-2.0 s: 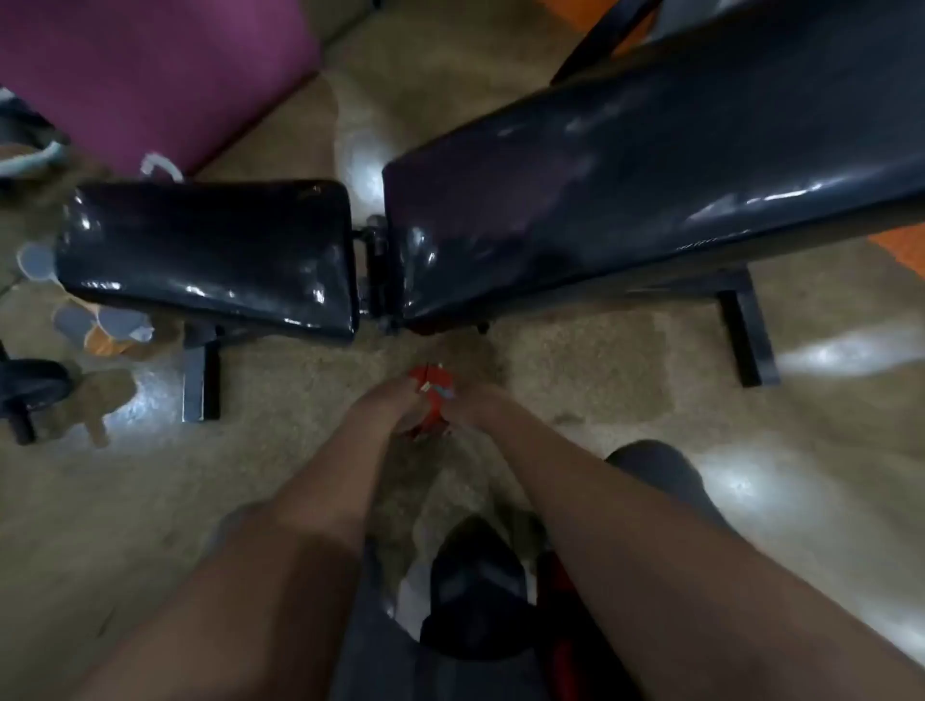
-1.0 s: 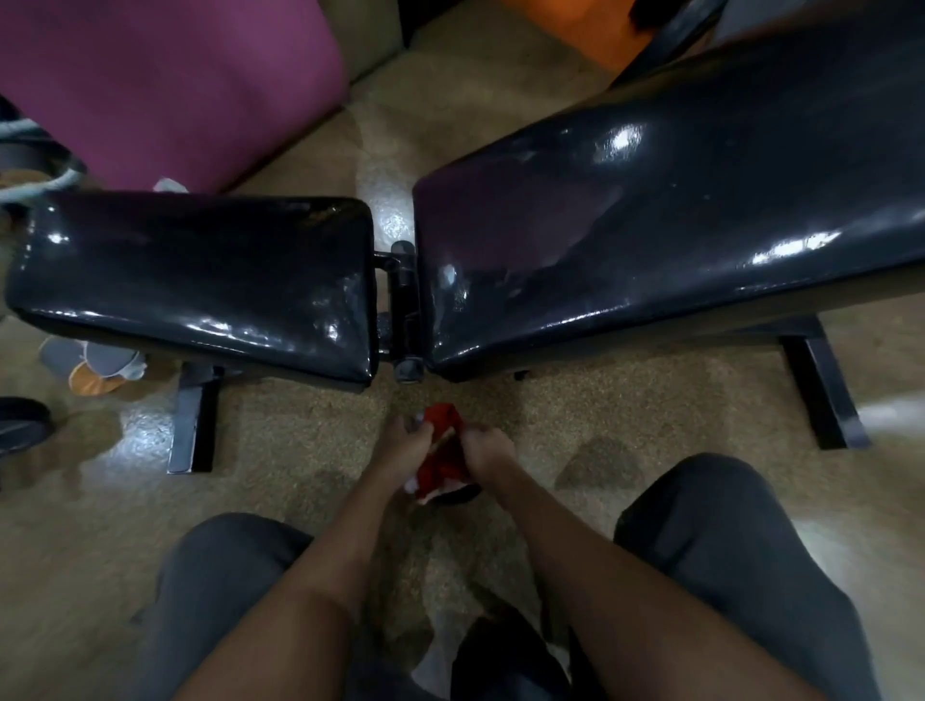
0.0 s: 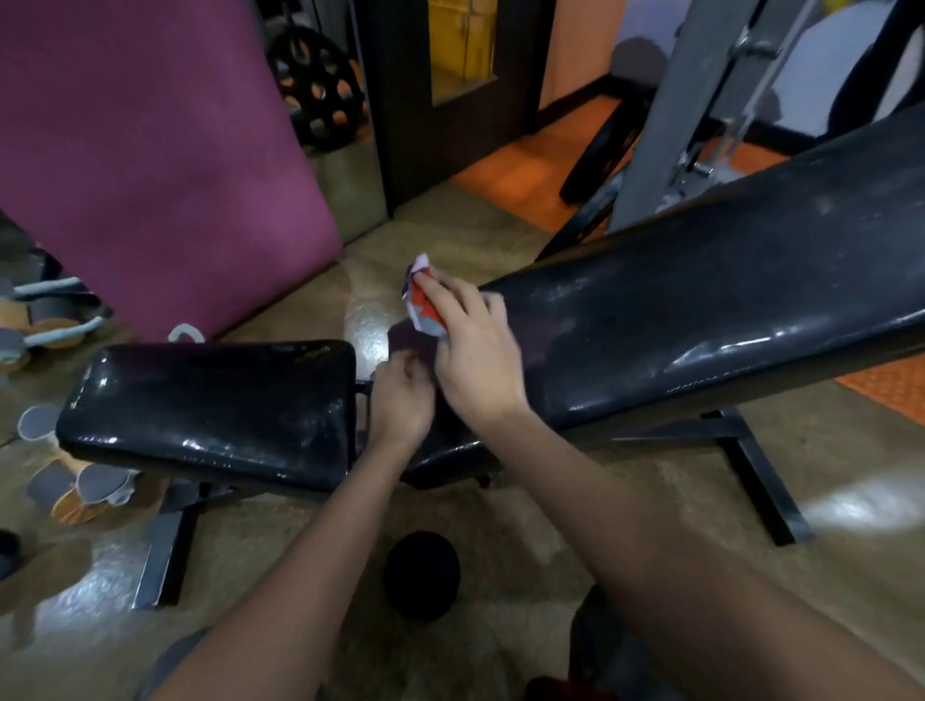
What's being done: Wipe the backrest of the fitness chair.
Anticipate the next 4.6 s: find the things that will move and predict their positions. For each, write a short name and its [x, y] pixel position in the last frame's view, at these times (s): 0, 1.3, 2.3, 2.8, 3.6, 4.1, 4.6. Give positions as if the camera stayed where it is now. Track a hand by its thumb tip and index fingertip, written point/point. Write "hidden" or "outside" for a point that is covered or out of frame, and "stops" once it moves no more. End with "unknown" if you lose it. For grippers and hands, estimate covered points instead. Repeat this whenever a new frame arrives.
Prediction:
red and white patchwork rag: [423, 296] [697, 237] [817, 178] [908, 136] outside outside [917, 143]
left hand: [423, 356]/[431, 356] [656, 282]/[611, 255] [792, 242]/[700, 206] [791, 240]/[702, 205] [855, 225]/[701, 195] [912, 213]/[773, 170] [846, 192]/[770, 173]
right hand: [440, 333]/[424, 271] [677, 257]/[671, 240] [795, 186]/[793, 167] [909, 130]/[914, 106] [924, 108]/outside [923, 134]/[898, 117] [924, 150]/[895, 128]

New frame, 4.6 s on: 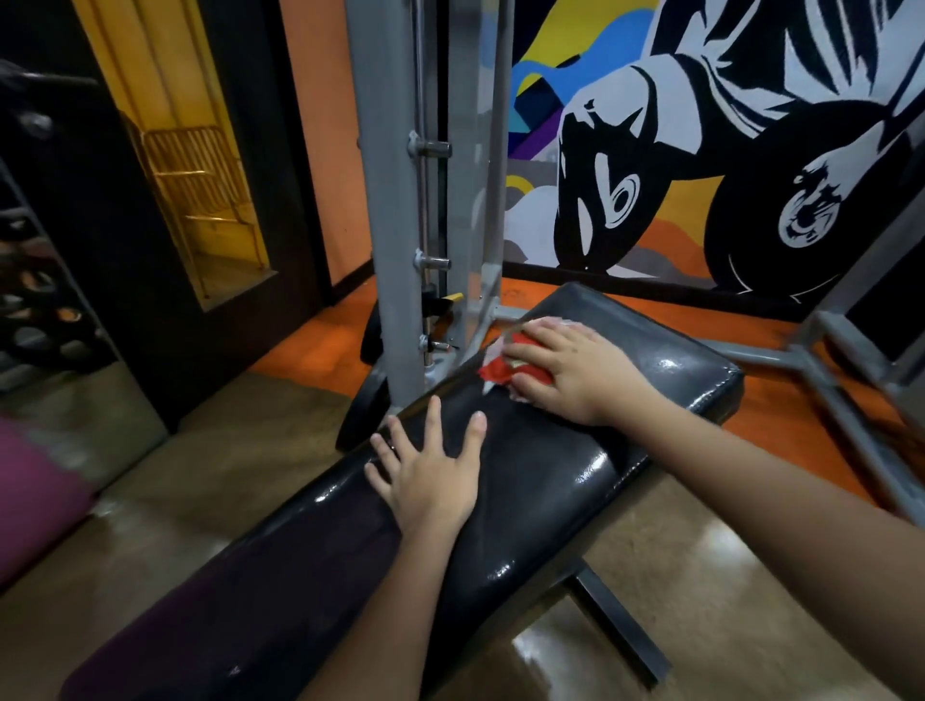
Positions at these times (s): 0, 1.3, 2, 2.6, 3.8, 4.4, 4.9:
red and white patchwork rag: [520, 361] [540, 326] [545, 313] [549, 313] [550, 355] [540, 386] [563, 335]
left hand: [480, 419]/[433, 398] [454, 421]/[431, 395] [457, 418]/[432, 394] [457, 418]/[433, 394] [460, 421]/[432, 397] [418, 460]/[392, 432] [405, 472]/[380, 443]
right hand: [519, 375]/[509, 345] [537, 336]/[530, 316] [537, 324]/[535, 307] [538, 324]/[537, 306] [530, 377]/[525, 348] [519, 415]/[511, 385] [539, 356]/[537, 334]

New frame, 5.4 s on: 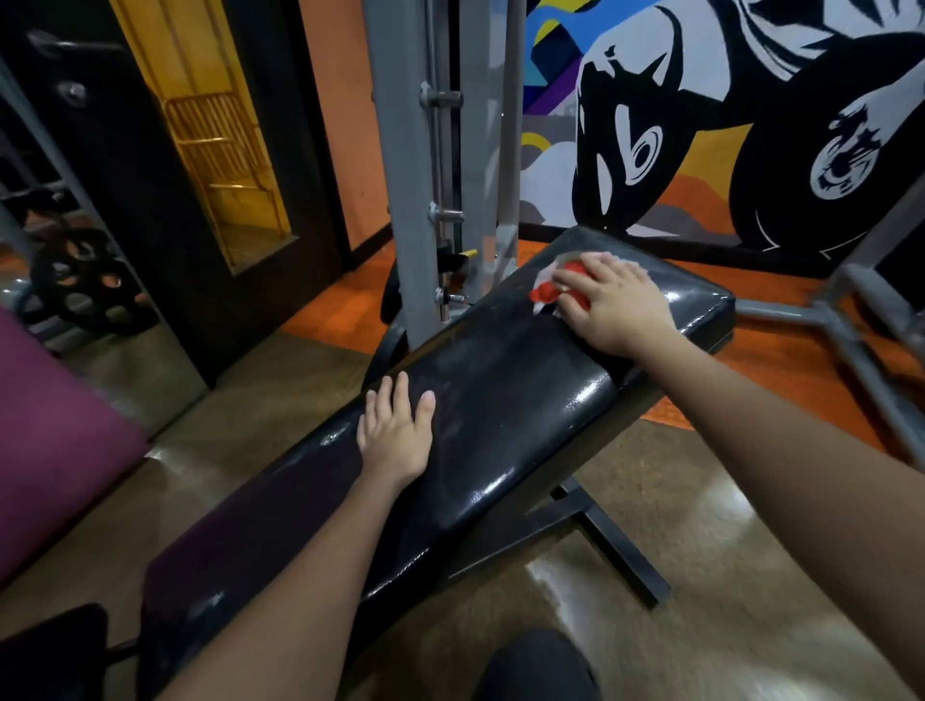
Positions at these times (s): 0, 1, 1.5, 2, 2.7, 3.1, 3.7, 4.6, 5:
red and white patchwork rag: [575, 282] [499, 369] [521, 331] [587, 272] [557, 277] [566, 275] [540, 256] [479, 310] [532, 271]
left hand: [426, 393]/[401, 373] [404, 410]/[385, 387] [406, 409]/[386, 386] [405, 410]/[386, 386] [442, 367]/[422, 346] [446, 366]/[423, 346] [445, 366]/[422, 345] [443, 365]/[422, 346] [496, 343]/[429, 341]
right hand: [563, 298]/[558, 276] [483, 406]/[476, 379] [503, 363]/[502, 338] [567, 287]/[568, 268] [533, 298]/[533, 280] [562, 290]/[555, 274] [530, 259]/[528, 253] [462, 333]/[460, 323] [535, 280]/[533, 274]

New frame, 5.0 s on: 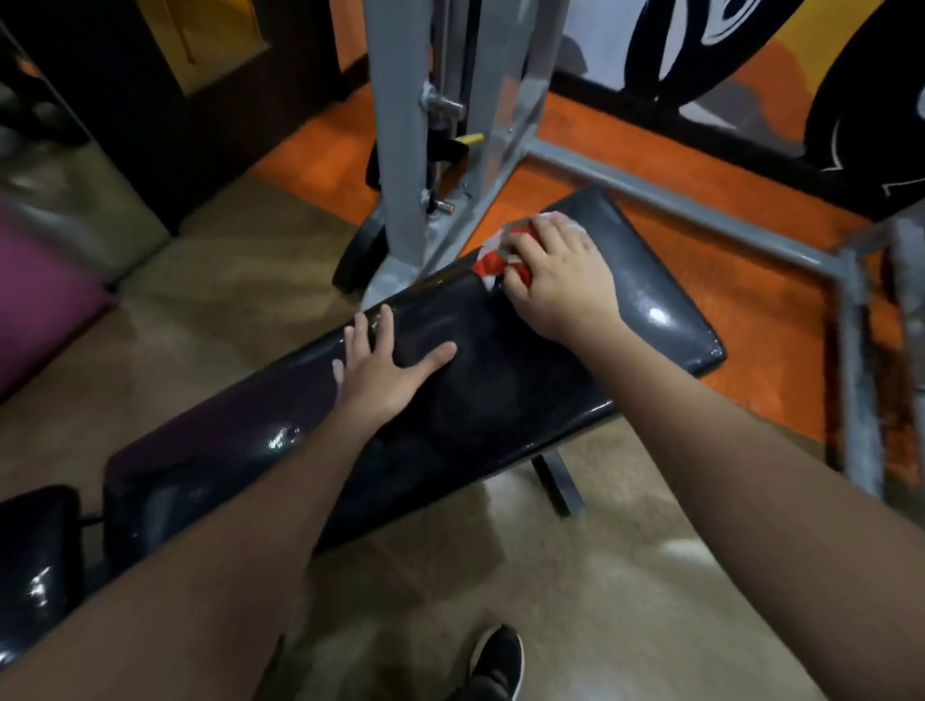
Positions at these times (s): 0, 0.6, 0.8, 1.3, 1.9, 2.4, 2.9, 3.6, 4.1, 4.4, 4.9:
red and white patchwork rag: [517, 250] [550, 234] [479, 245] [521, 218] [609, 197] [580, 186] [591, 193] [604, 262] [571, 262] [598, 237] [563, 242]
left hand: [453, 343]/[387, 306] [457, 339]/[386, 303] [456, 339]/[386, 301] [456, 342]/[380, 298] [496, 291]/[404, 287] [497, 293]/[403, 292] [498, 289]/[399, 295] [497, 325]/[418, 306] [490, 327]/[403, 324] [464, 352]/[389, 344] [447, 385]/[359, 395]
right hand: [516, 269]/[520, 248] [544, 258]/[535, 233] [468, 251]/[471, 244] [520, 210]/[523, 223] [609, 210]/[616, 187] [576, 189]/[591, 178] [563, 205]/[583, 165] [587, 298]/[569, 258] [542, 301]/[524, 274] [582, 276]/[558, 252] [544, 284]/[521, 268]

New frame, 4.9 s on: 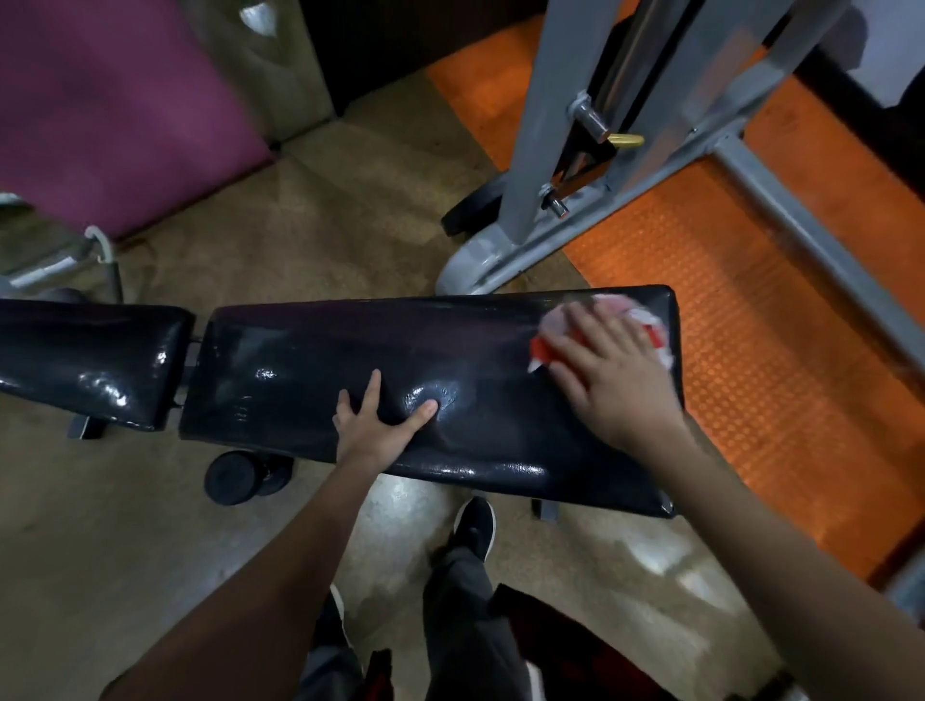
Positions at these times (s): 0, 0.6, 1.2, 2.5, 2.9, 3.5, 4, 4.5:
red and white patchwork rag: [598, 335] [545, 378] [481, 364] [370, 337] [321, 332] [425, 346] [389, 343] [454, 340]
left hand: [437, 404]/[378, 370] [435, 403]/[348, 388] [401, 394]/[338, 396] [384, 397]/[305, 408] [382, 396]/[302, 405] [381, 396]/[320, 413] stops
right hand: [556, 366]/[552, 336] [519, 420]/[504, 386] [469, 407]/[445, 382] [359, 368]/[339, 351] [308, 363]/[292, 352] [414, 382]/[393, 366] [380, 378]/[360, 368] [443, 382]/[418, 370]

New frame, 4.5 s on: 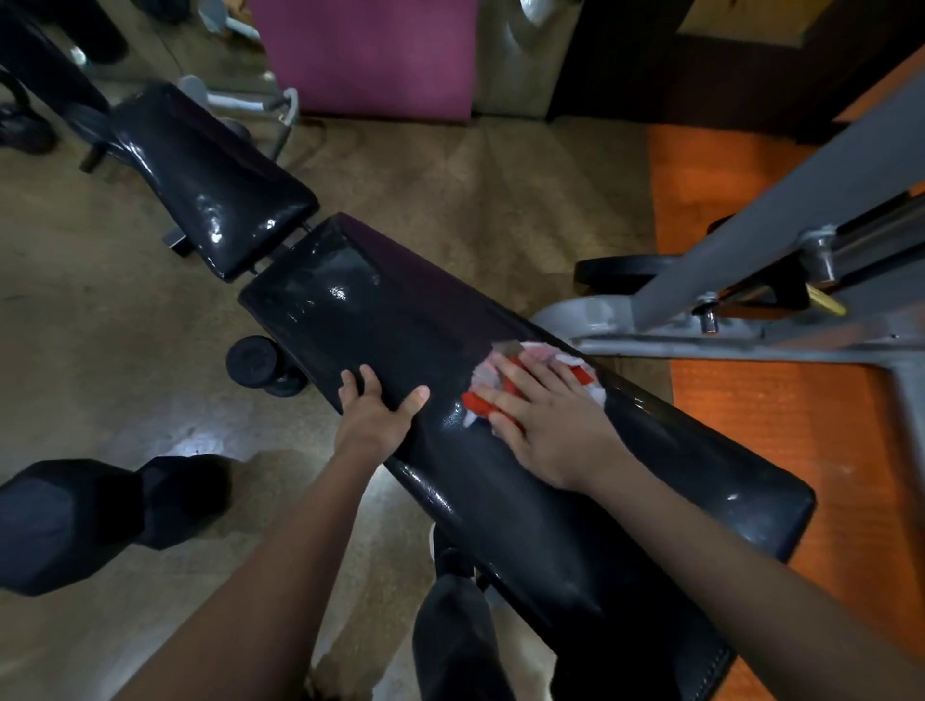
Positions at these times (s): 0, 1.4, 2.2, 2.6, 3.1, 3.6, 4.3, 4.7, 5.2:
red and white patchwork rag: [532, 383] [505, 352] [473, 333] [553, 427] [490, 427] [422, 407] [433, 404] [476, 371] [485, 363]
left hand: [424, 385]/[359, 363] [422, 387]/[358, 367] [420, 388]/[359, 367] [420, 402]/[365, 378] [383, 423]/[371, 387] [365, 408]/[370, 388] [362, 403]/[350, 373] [363, 376]/[366, 338] [361, 344]/[359, 294]
right hand: [495, 416]/[477, 386] [472, 377]/[451, 357] [441, 355]/[422, 337] [519, 473]/[496, 444] [460, 474]/[434, 453] [380, 443]/[368, 410] [400, 442]/[387, 422] [440, 398]/[433, 374] [439, 376]/[454, 348]

